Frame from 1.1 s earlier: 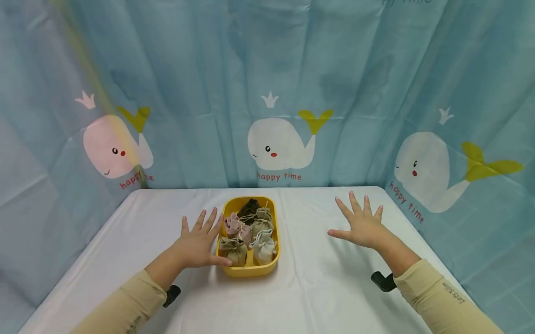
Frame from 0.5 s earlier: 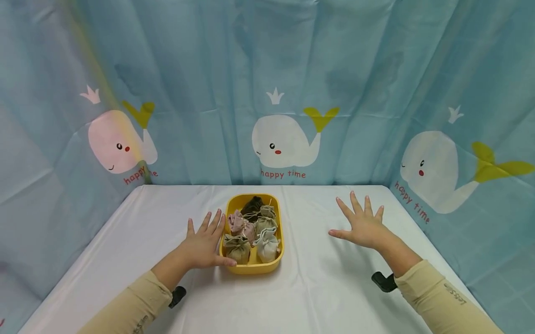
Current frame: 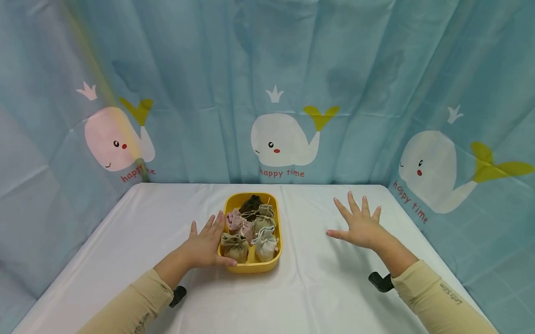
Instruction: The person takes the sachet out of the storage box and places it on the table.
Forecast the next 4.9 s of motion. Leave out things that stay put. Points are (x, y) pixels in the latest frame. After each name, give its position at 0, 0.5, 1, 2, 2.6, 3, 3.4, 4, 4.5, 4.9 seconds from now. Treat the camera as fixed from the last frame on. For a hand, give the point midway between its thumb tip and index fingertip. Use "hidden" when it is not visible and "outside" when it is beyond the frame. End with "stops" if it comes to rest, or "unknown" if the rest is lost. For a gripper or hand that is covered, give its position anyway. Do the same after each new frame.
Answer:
right hand: (328, 217) (325, 213) (320, 207) (292, 201) (267, 219) (261, 227) (261, 233) (263, 234) (263, 231) (265, 225)

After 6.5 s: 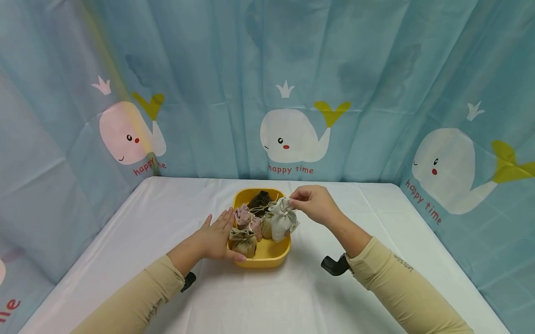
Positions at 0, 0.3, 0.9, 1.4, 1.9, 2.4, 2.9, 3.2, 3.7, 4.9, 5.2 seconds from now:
light gray drawstring sachet: (283, 221) (288, 216) (306, 202) (312, 204) (313, 212) stops
right hand: (283, 204) (289, 200) (309, 187) (315, 191) (317, 201) (317, 201) (319, 196) (316, 192) (295, 193) (243, 232) (241, 238)

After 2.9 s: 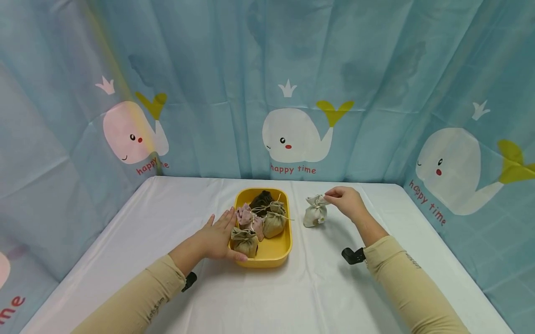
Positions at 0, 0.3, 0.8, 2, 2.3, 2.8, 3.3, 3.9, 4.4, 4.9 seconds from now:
khaki drawstring sachet: (245, 243) (245, 243) (245, 243) (245, 243) (245, 243) (245, 243) (251, 242) (255, 236) (266, 225) (284, 215)
right hand: (321, 196) (318, 192) (297, 193) (245, 231) (243, 237) (242, 238) (246, 233) (253, 222) (266, 209) (287, 199)

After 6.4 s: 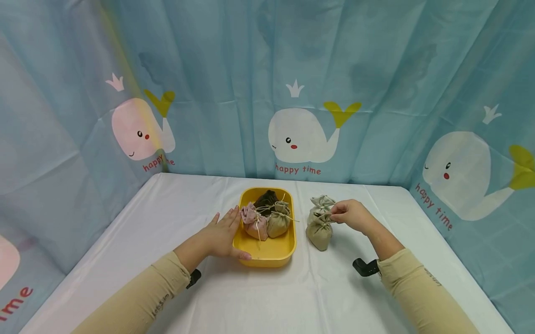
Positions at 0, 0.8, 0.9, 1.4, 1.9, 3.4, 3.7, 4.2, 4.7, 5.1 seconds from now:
khaki sachet with cream string: (278, 220) (278, 220) (278, 220) (278, 220) (278, 220) (278, 220) (273, 220) (273, 217) (275, 211) (277, 206)
right hand: (326, 219) (326, 218) (326, 218) (328, 209) (313, 198) (277, 213) (279, 212) (280, 209) (284, 201) (289, 195)

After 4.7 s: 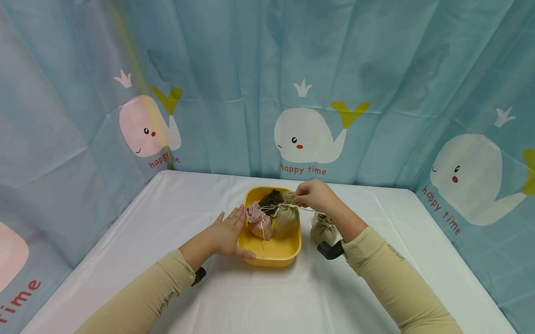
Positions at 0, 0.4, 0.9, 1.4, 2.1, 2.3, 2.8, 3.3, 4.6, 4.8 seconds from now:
khaki sachet with cream string: (287, 212) (290, 208) (301, 200) (318, 192) (350, 191) (358, 197) (357, 205) (352, 212) (348, 218) (348, 218)
right hand: (290, 201) (294, 196) (307, 187) (326, 177) (360, 175) (366, 180) (365, 190) (357, 199) stops

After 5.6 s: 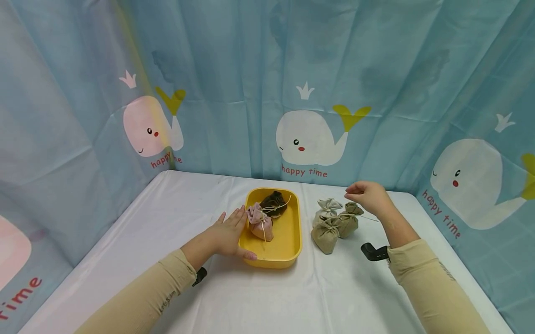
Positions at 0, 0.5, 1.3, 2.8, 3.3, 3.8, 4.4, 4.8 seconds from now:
right hand: (342, 195) (318, 191) (280, 195) (274, 202) (272, 208) (270, 205) (276, 199) (281, 193)

